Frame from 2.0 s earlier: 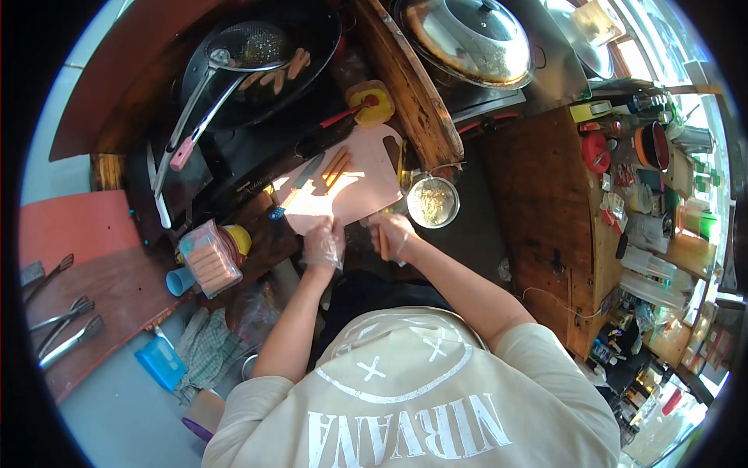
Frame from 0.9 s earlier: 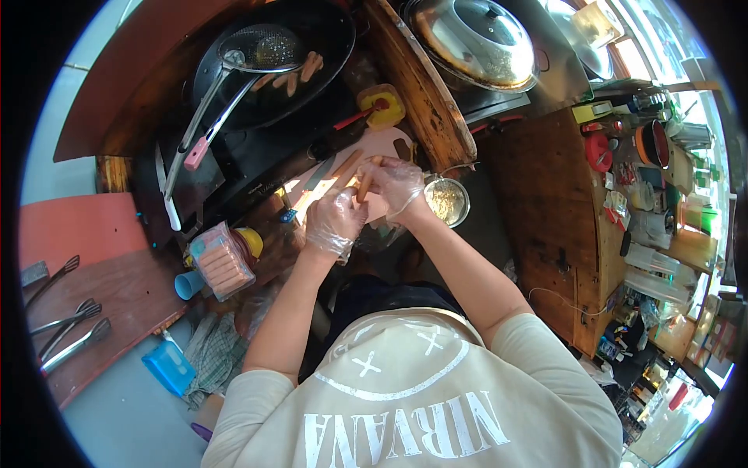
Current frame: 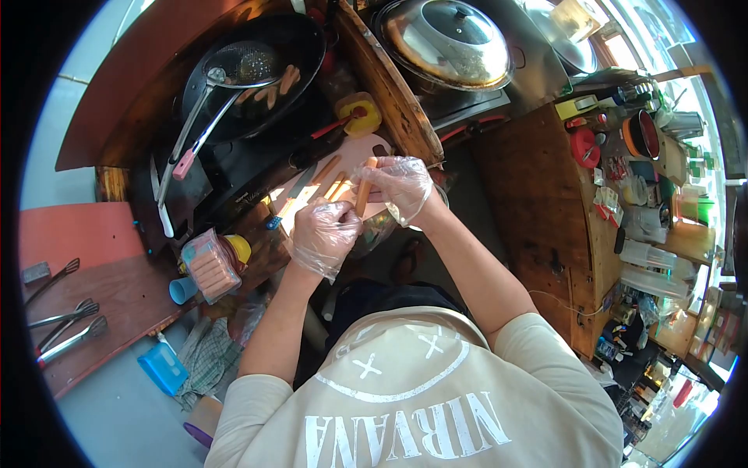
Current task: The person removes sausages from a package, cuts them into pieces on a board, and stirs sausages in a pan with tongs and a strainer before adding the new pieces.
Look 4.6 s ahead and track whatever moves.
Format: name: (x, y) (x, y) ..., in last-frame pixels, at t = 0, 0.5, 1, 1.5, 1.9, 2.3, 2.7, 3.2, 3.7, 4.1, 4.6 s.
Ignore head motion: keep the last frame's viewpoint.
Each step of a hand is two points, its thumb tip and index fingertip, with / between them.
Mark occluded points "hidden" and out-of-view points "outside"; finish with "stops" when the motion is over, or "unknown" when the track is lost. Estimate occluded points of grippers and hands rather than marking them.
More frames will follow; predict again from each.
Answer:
sausage: (365, 187) (373, 186) (384, 239) (408, 274) (409, 271) (368, 233) (343, 198) stops
sausage: (326, 170) (326, 170) (326, 170) (326, 170) (326, 170) (326, 170) (324, 170) (353, 180) (368, 194) (387, 196) (401, 221)
clear plastic sausage casing: hidden (373, 217) (370, 237) (368, 244) (363, 236) hidden hidden hidden hidden hidden hidden
left hand: (350, 212)/(350, 208) (348, 199)/(364, 208) (379, 248)/(375, 247) (351, 241)/(358, 245) (365, 240)/(354, 227) (324, 218)/(318, 214) (327, 183)/(316, 182) (337, 204)/(336, 195) (357, 218)/(352, 221) (354, 214)/(371, 221) (392, 228)/(387, 234)
right hand: (366, 170)/(361, 168) (388, 165)/(372, 159) (363, 213)/(369, 227) (391, 259)/(390, 276) (393, 255)/(391, 269) (354, 213)/(352, 219) (356, 194)/(361, 189) (357, 162)/(351, 166) (365, 176)/(359, 179) (402, 174)/(380, 170) (404, 182)/(401, 196)

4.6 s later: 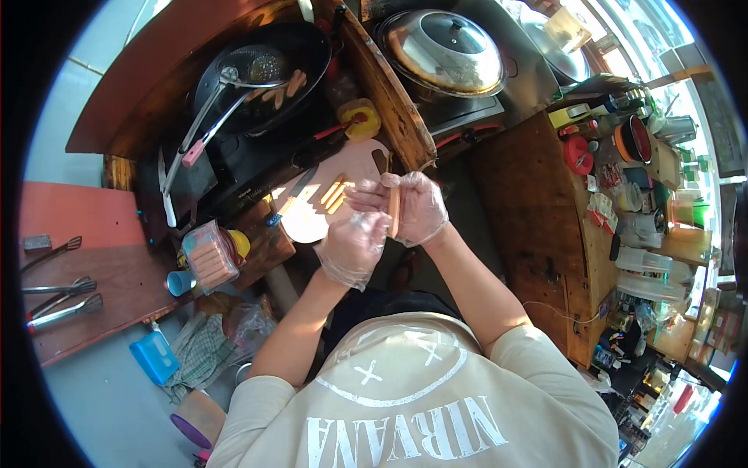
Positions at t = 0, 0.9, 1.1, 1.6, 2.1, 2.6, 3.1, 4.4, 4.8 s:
sausage: (394, 208) (403, 215) (405, 211) (407, 204) (409, 218) (405, 251) (420, 264) (342, 276) (339, 272)
clear plastic sausage casing: (381, 221) (389, 229) (391, 223) (395, 214) (398, 218) (386, 244) (348, 237) hidden hidden
left hand: (386, 216)/(381, 223) (388, 238)/(387, 232) (391, 235)/(390, 228) (394, 223)/(392, 217) (395, 227)/(395, 225) (389, 258)/(382, 260) (350, 238)/(352, 241) (282, 215)/(282, 199) (283, 211)/(283, 195)
right hand: (398, 173)/(395, 185) (402, 173)/(399, 181) (411, 167)/(408, 174) (426, 161)/(423, 172) (397, 173)/(407, 191) (384, 237)/(383, 251) (404, 256)/(405, 272) (334, 282)/(346, 278) (331, 278)/(344, 275)

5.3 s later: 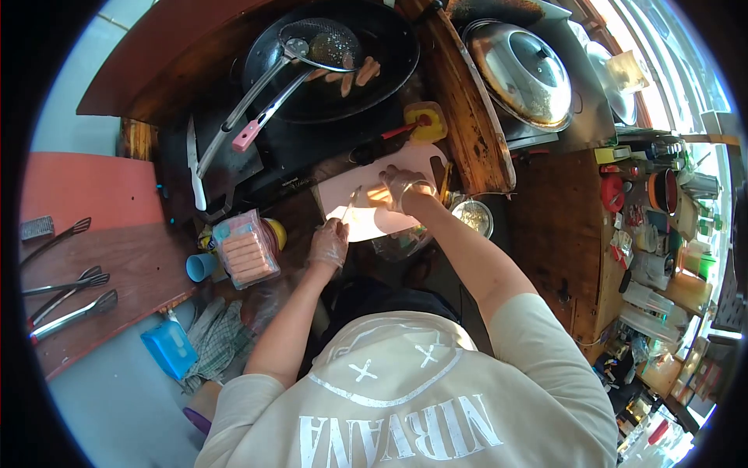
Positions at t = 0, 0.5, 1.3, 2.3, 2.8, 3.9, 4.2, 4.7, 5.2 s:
blue-handled knife: (347, 208) (360, 201) (357, 208) (369, 203) (370, 199) (377, 215) (377, 216) (371, 215) (378, 200)
left hand: (346, 225)/(340, 226) (362, 218)/(356, 196) (365, 222)/(358, 196) (370, 218)/(365, 197) (373, 218)/(364, 191) (376, 239)/(367, 214) (375, 241)/(368, 218) (372, 237)/(363, 215) (377, 218)/(369, 188)
right hand: (394, 201)/(385, 176) (382, 213)/(386, 195) (579, 422)/(595, 416) (398, 225)/(383, 205) (393, 227)/(386, 195) (380, 210)/(397, 199) (379, 210)/(395, 199) (383, 204)/(397, 200) (384, 207)/(397, 199)

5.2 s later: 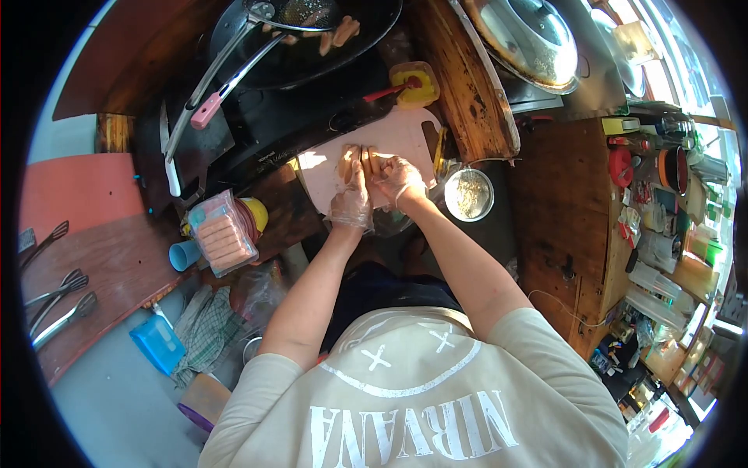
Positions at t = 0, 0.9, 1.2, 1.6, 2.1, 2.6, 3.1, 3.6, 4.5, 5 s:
blue-handled knife: (360, 170) (362, 181) (366, 179) (365, 187) (366, 185) (369, 207) (369, 163) (371, 164) (377, 170) (381, 194)
sausage: (374, 158) (375, 162) (376, 162) (377, 163) (375, 165) (378, 167) (379, 170) (382, 172) hidden hidden
left hand: (364, 191)/(354, 158) (365, 204)/(357, 176) (369, 203)/(361, 177) (367, 217)/(359, 189) (366, 213)/(361, 190) (366, 233)/(361, 206) (373, 185)/(363, 155) (377, 187)/(367, 158) (380, 199)/(371, 170) (378, 218)/(375, 195)
right hand: (372, 178)/(385, 169) (371, 182)/(382, 171) (370, 181)/(384, 170) (370, 177)/(385, 170) (370, 182)/(382, 172) (373, 179)/(385, 170) (380, 179)/(386, 168) (382, 181)/(385, 164) (384, 180)/(387, 164) (394, 186)/(399, 158)

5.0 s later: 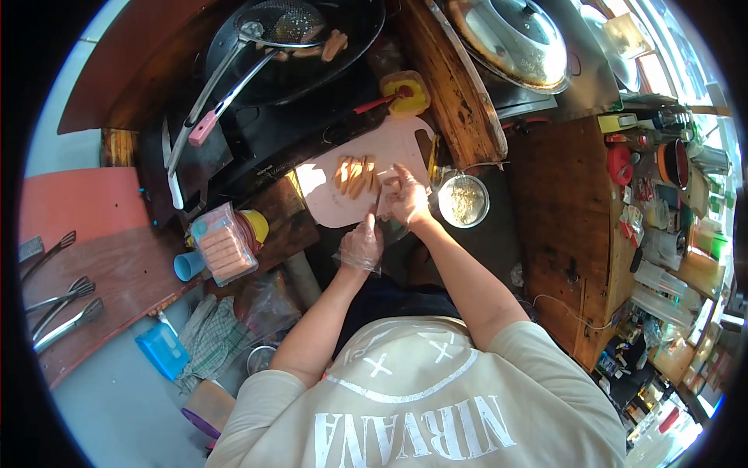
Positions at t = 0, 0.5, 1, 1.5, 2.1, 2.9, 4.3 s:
blue-handled knife: (376, 204) (372, 176) (373, 175) (370, 175) (377, 177) (373, 197) (305, 220)
bunch of sausage slices: (355, 174) (355, 174) (355, 174) (355, 174) (355, 174) (355, 174) (363, 135)
left hand: (374, 227)/(370, 205) (373, 201)/(368, 175) (371, 190)/(370, 165) (370, 203)/(369, 174) (374, 205)/(371, 177) (369, 221)/(369, 200) (358, 104)/(347, 100)
right hand: (389, 195)/(393, 167) (379, 193)/(391, 170) (378, 189)/(384, 179) (379, 190)/(384, 177) (382, 192)/(385, 178) (383, 194)/(390, 173) (371, 99)/(349, 97)

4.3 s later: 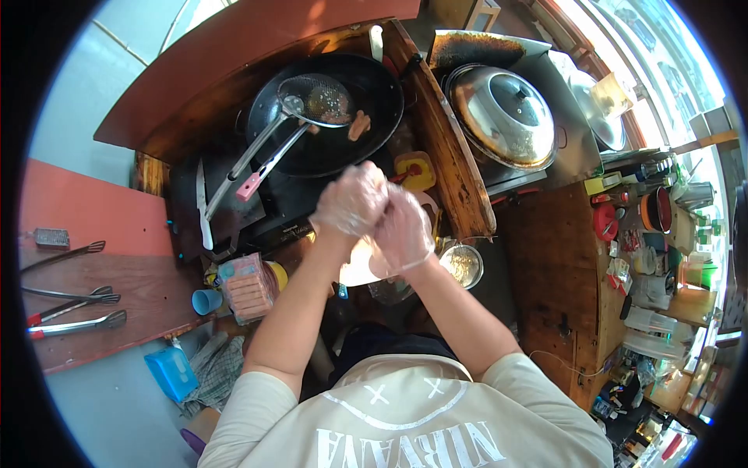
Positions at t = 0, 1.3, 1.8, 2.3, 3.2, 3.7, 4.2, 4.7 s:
steel ladle: (245, 158) (258, 170) (257, 149) (280, 156) (272, 159) (250, 126) (238, 129) (282, 151)
pink-handled mesh strainer: (291, 139) (291, 139) (291, 139) (376, 110) (378, 118) (398, 104) (382, 110) (399, 119)
bunch of sausage slices: (381, 211) (319, 122) stops
left hand: (381, 189)/(372, 184) (225, 190)/(212, 192) (230, 196)/(231, 203) (268, 184)/(250, 179) (236, 177)/(234, 180) (215, 159)/(212, 156) (208, 160)/(206, 162) (248, 176)/(248, 172)
right hand: (393, 188)/(375, 184) (345, 232)/(330, 233) (275, 226)/(277, 236) (360, 166)/(354, 186) (384, 180)/(392, 199) (400, 157)/(408, 177) (384, 160)/(393, 179) (403, 160)/(412, 179)

